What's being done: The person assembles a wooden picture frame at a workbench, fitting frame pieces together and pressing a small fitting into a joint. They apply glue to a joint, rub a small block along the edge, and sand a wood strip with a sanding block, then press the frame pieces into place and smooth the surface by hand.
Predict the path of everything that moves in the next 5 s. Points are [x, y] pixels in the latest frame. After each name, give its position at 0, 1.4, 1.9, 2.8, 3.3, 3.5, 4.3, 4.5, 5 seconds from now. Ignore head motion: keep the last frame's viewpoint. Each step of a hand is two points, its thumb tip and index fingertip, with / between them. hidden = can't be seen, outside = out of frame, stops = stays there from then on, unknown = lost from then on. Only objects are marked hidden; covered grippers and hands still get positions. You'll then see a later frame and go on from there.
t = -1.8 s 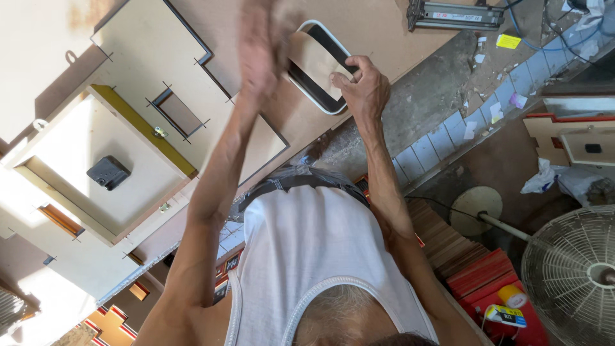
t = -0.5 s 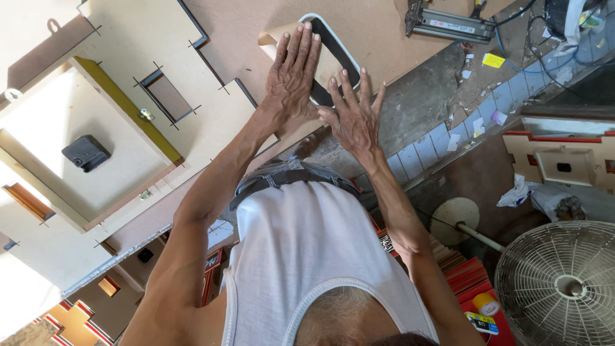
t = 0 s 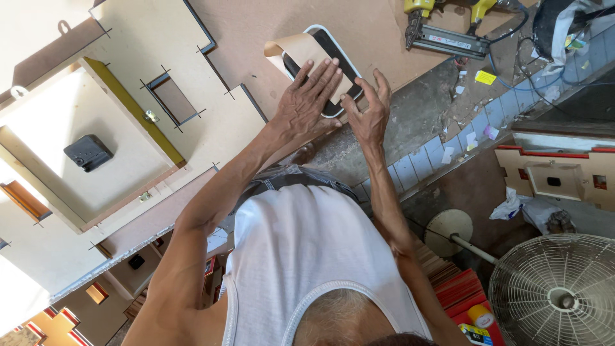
brown paper tape strip: [307, 56] [325, 70] [344, 96] [353, 89] [221, 209] [212, 205] [172, 178] stops
left hand: [344, 127]/[338, 69] [345, 120]/[333, 53] [343, 120]/[333, 64] [363, 76]/[331, 30] [243, 217]/[235, 199] [185, 217]/[182, 218] [122, 201]/[109, 206] [122, 200]/[109, 204] [123, 197]/[114, 203]
right hand: [343, 99]/[356, 81] [359, 108]/[365, 109] [382, 144]/[385, 143] [384, 129]/[386, 126] [268, 216]/[276, 207] [248, 187]/[253, 181] [226, 141]/[233, 135] [227, 140]/[232, 134] [222, 141]/[229, 139]

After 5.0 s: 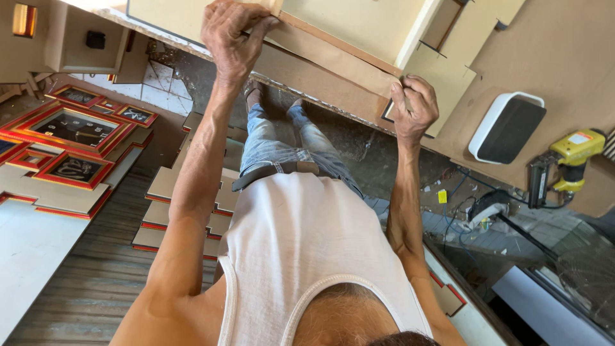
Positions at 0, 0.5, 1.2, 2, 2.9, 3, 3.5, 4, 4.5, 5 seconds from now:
brown paper tape strip: [332, 58] [334, 56] [317, 57] [331, 61] [318, 50] [318, 49] [316, 46] [323, 53] stops
left hand: [278, 18]/[266, 13] [278, 20]/[266, 8] [259, 19]/[247, 10] [267, 17]/[254, 4] [262, 30]/[274, 8] [262, 26]/[274, 7] [268, 24]/[275, 5] [300, 73]/[312, 49] [280, 75]/[281, 35] [333, 98]/[333, 59]
right hand: [394, 84]/[402, 91] [398, 79]/[402, 86] [369, 76]/[375, 65] [278, 21]/[293, 5] [368, 70]/[373, 61] [370, 69]/[373, 61] [363, 66]/[370, 58] [315, 95]/[320, 71] [350, 113]/[364, 81] [363, 114]/[376, 87]

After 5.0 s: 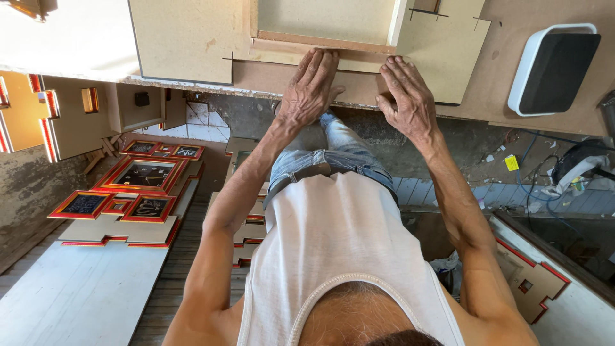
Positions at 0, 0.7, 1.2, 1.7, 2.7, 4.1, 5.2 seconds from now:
brown paper tape strip: [325, 52] [323, 47] [324, 47] [315, 49] [317, 51] [310, 50] outside
left hand: [345, 91]/[334, 53] [330, 81]/[326, 47] [287, 67]/[274, 44] [392, 53]/[400, 30] [368, 39]/[374, 20] [362, 24]/[361, 8] [311, 21]/outside
right hand: [379, 98]/[384, 68] [377, 93]/[383, 64] [386, 90]/[388, 68] [378, 86]/[381, 67] [384, 60]/[393, 47] [337, 57]/[361, 16] [412, 34]/[426, 22]

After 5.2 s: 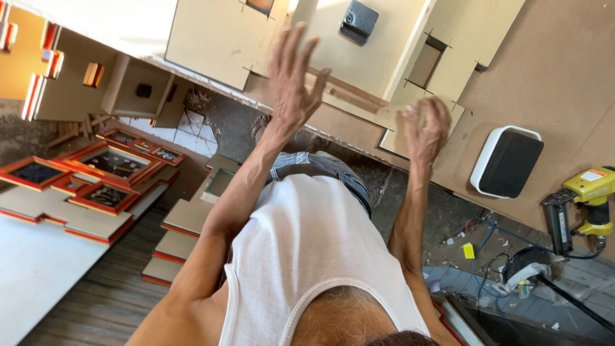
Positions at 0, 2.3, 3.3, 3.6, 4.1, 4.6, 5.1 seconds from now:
wooden clock frame panel with raised back box: [356, 29] outside [388, 0] stops
brown paper tape strip: hidden outside [459, 228] [466, 204] [478, 172] [484, 172] [475, 174]
left hand: [327, 72]/[313, 41] outside [458, 243]/[478, 217] [473, 212]/[480, 196] [473, 182]/[494, 166] [478, 181]/[497, 165] [470, 176]/[476, 167]
right hand: [405, 108]/[417, 103] [342, 153]/[368, 136] [454, 230]/[452, 219] [457, 206]/[486, 200] [476, 184]/[492, 173] [478, 185]/[501, 177] [477, 190]/[489, 183]

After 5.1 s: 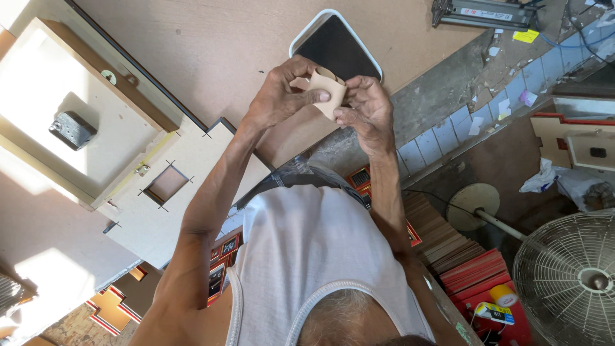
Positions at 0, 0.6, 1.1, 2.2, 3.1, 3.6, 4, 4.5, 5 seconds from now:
brown paper tape strip: [327, 92] [313, 70] [321, 49] [326, 49] [332, 43] [339, 51] [351, 59] [353, 76] [361, 74]
left hand: [326, 97]/[325, 80] [320, 72]/[301, 42] [352, 99]/[352, 60] [333, 118]/[342, 39] [355, 124]/[351, 37] [368, 113]/[358, 42] [362, 121]/[354, 40] [351, 100]/[344, 38] [373, 52]/[340, 14]
right hand: [337, 110]/[346, 83] [331, 94]/[335, 82] [350, 80]/[369, 67] [317, 117]/[343, 67] [358, 81]/[374, 66] [368, 79]/[376, 84] [380, 110]/[386, 114] [389, 126]/[393, 127] [393, 122]/[395, 121]

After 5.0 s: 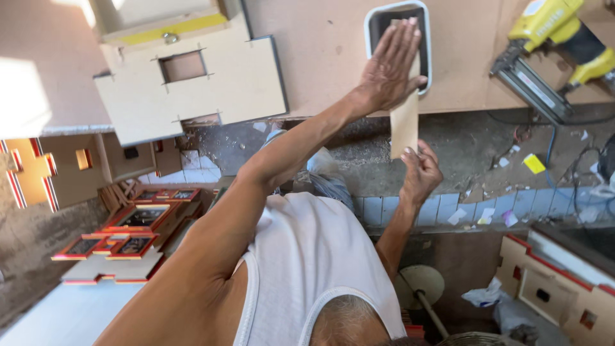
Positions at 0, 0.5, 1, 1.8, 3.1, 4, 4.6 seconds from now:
brown paper tape strip: [406, 94] [287, 73] [211, 56] [212, 39] [196, 38] [198, 33] [203, 34]
left hand: [427, 80]/[417, 34] [328, 136]/[352, 84] [164, 66]/[160, 65] [157, 46]/[147, 47] [150, 47]/[139, 44] [160, 42]/[132, 29] [169, 48]/[158, 19]
right hand: [408, 152]/[409, 153] [315, 143]/[327, 137] [269, 49]/[279, 47] [270, 24]/[280, 23] [279, 19]/outside [237, 23]/[231, 2] [255, 25]/[245, 10]

